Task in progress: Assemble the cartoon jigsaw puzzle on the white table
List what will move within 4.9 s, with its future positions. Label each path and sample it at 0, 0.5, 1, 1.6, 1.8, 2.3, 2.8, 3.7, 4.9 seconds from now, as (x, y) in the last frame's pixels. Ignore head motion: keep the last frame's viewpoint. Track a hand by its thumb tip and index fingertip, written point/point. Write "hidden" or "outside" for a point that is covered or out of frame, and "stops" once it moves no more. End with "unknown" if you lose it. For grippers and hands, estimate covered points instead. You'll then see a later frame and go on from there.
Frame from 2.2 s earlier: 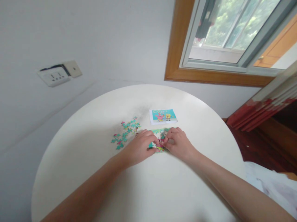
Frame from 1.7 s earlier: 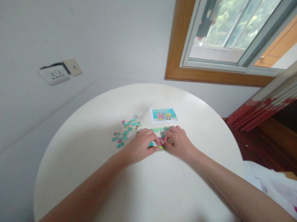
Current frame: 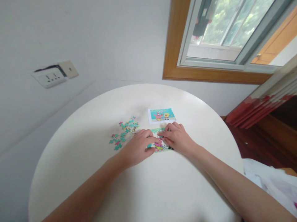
left hand: (156, 149)/(160, 144) (153, 150)/(157, 148) (155, 150)/(159, 149) (153, 146)/(158, 145) (153, 147)/(158, 148) (152, 147)/(159, 148) (151, 147)/(159, 148) (150, 145)/(158, 147) (150, 149)/(159, 148)
right hand: (163, 139)/(158, 135) (163, 140)/(158, 136) (163, 140)/(158, 137) (163, 140)/(158, 137) (164, 140)/(158, 137) (163, 141)/(157, 134) (165, 143)/(161, 144) (165, 142)/(160, 144) (163, 139)/(161, 137)

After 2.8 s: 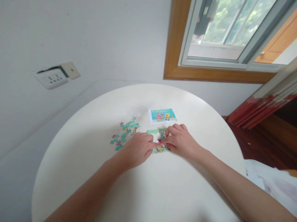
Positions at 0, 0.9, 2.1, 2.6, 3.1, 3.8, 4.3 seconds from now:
left hand: (152, 147)/(160, 148) (150, 146)/(159, 148) (151, 150)/(159, 148) (153, 149)/(160, 147) (155, 142)/(158, 138) (157, 140)/(158, 138) (157, 139)/(157, 137)
right hand: (166, 144)/(161, 145) (166, 143)/(161, 144) (164, 140)/(161, 137) (166, 139)/(162, 138) (167, 146)/(166, 148) (167, 147)/(166, 149) (165, 146)/(161, 145)

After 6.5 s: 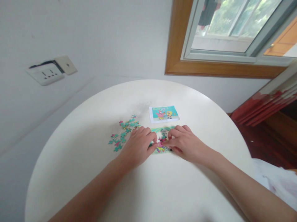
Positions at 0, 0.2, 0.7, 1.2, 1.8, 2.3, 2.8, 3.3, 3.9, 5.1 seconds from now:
right hand: (170, 147)/(164, 148) (170, 147)/(163, 148) (173, 140)/(167, 140) (171, 140)/(168, 141) (168, 145)/(163, 145) (167, 144)/(163, 145) (167, 142)/(162, 143) (166, 143)/(162, 143) (166, 146)/(162, 145) (168, 141)/(164, 140)

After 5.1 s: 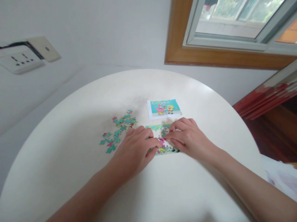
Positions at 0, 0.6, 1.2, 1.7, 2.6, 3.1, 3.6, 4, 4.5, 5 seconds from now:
left hand: (156, 148)/(157, 148) (156, 145)/(160, 141) (155, 142)/(158, 141) (155, 142)/(156, 139) (118, 115)/(122, 112) (105, 112)/(110, 106) unknown
right hand: (169, 140)/(165, 139) (171, 135)/(165, 134) (172, 139)/(165, 140) (172, 143)/(163, 146) (177, 137)/(168, 142) (161, 137)/(152, 134) (125, 132)/(119, 128) (129, 119)/(125, 117) (113, 122)/(117, 117) (115, 122)/(114, 119)

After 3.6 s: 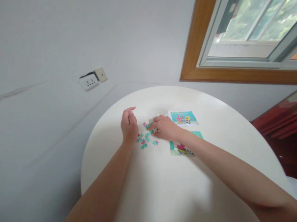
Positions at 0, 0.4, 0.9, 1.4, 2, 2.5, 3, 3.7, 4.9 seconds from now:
pink and teal jigsaw piece: (145, 124) (145, 124) (145, 124) (145, 120) (170, 127) (184, 139) (185, 142) stops
right hand: (154, 133)/(149, 130) (156, 123)/(152, 122) (144, 125)/(146, 122) (145, 125)/(144, 123) (172, 131)/(167, 129) (187, 141)/(185, 139) (192, 142)/(187, 143) (189, 144)/(186, 145) (189, 145)/(185, 144)

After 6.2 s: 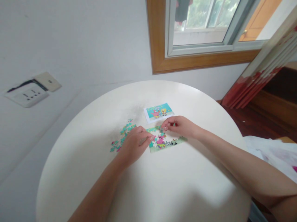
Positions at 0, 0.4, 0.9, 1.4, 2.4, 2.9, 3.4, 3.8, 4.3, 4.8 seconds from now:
pink and teal jigsaw piece: (165, 128) (164, 131) (163, 132) (159, 140) (163, 129) (162, 129) (162, 131) (158, 136) stops
left hand: (151, 137)/(152, 139) (152, 140)/(151, 142) (151, 140)/(152, 142) (155, 138)/(155, 144) (156, 135)/(153, 137) (155, 134)/(153, 135) (152, 132)/(151, 132) (148, 128)/(149, 127) (147, 129)/(148, 127) (142, 127)/(145, 124)
right hand: (167, 128)/(161, 130) (166, 131)/(161, 132) (165, 133)/(160, 134) (159, 141)/(159, 142) (165, 128)/(164, 132) (165, 129)/(163, 133) (165, 131)/(161, 134) (163, 139)/(158, 139) (165, 137)/(158, 138) (166, 135)/(158, 136)

